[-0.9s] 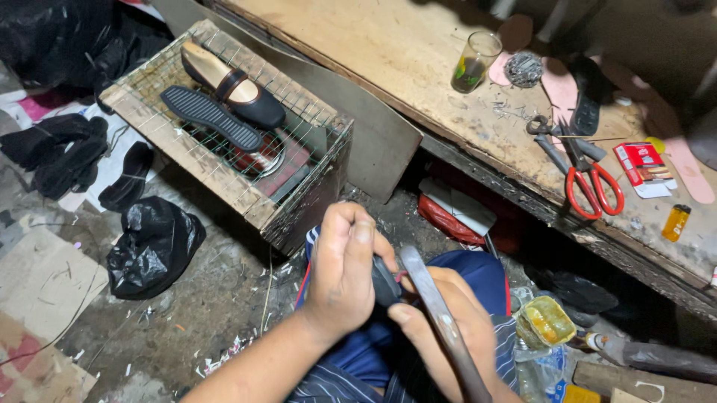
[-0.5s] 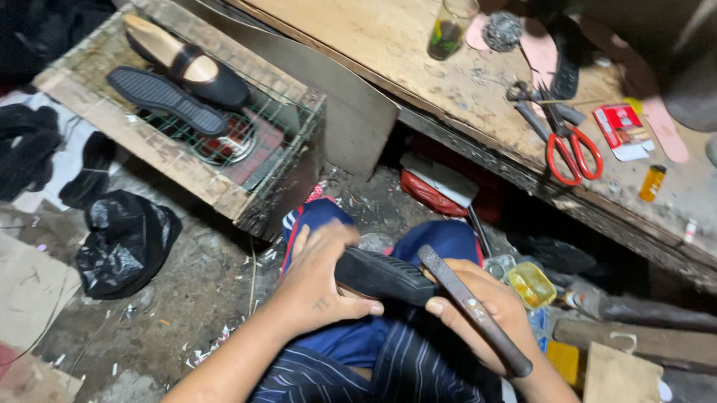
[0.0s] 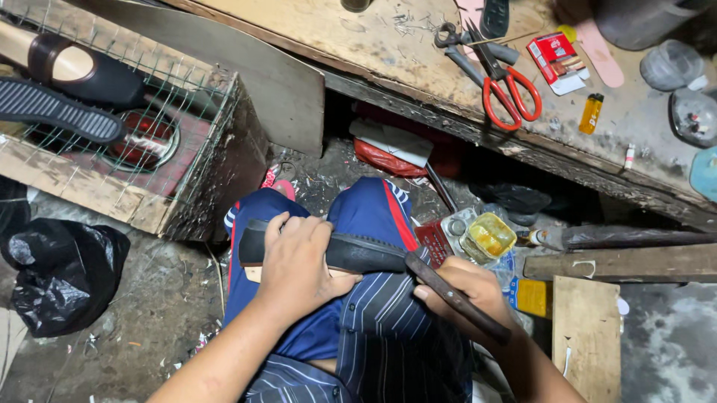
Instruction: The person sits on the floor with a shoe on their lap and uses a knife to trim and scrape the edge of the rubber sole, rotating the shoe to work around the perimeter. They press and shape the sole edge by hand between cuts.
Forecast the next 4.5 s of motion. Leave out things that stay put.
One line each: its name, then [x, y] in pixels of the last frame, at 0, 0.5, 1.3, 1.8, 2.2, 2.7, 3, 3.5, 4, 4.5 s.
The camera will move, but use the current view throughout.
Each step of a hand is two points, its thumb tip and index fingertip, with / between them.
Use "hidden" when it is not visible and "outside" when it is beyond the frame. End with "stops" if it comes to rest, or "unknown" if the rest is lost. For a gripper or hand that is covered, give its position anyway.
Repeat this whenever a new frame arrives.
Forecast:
long dark metal knife tool: [457, 299] [491, 261] [437, 243] [476, 262] [449, 299] [434, 298] [430, 298] [439, 303] [440, 285] [395, 254]
left hand: [357, 278]/[333, 228] [397, 288]/[380, 240] [389, 282]/[366, 245] [390, 285]/[389, 251] [386, 282]/[392, 255] [388, 284]/[389, 259] [387, 285]/[388, 260] [388, 285]/[388, 259] [368, 284]/[377, 251] [356, 284]/[360, 249]
right hand: [422, 295]/[430, 290] [455, 270]/[447, 247] [391, 267]/[405, 263] [448, 290]/[462, 245] [418, 299]/[427, 267] [403, 290]/[408, 265] [403, 291]/[407, 269] [410, 300]/[419, 275] [410, 282]/[419, 251] [360, 250]/[367, 212]

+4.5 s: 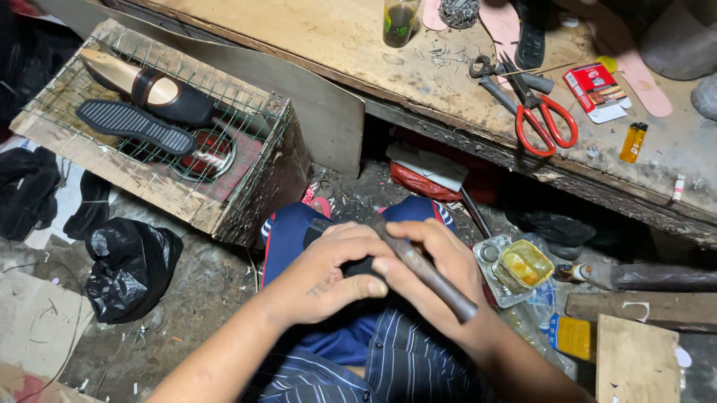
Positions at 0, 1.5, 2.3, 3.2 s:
black shoe with rubber sole: [350, 253] [352, 251] [361, 267] [359, 233]
long dark metal knife tool: [426, 272] [466, 282] [457, 312] [472, 286]
left hand: [386, 295]/[391, 263] [397, 251]/[394, 235] [373, 316]/[366, 244] [353, 264]/[354, 217]
right hand: [392, 265]/[400, 230] [423, 289]/[442, 239] [414, 307]/[410, 277] [461, 307]/[469, 272]

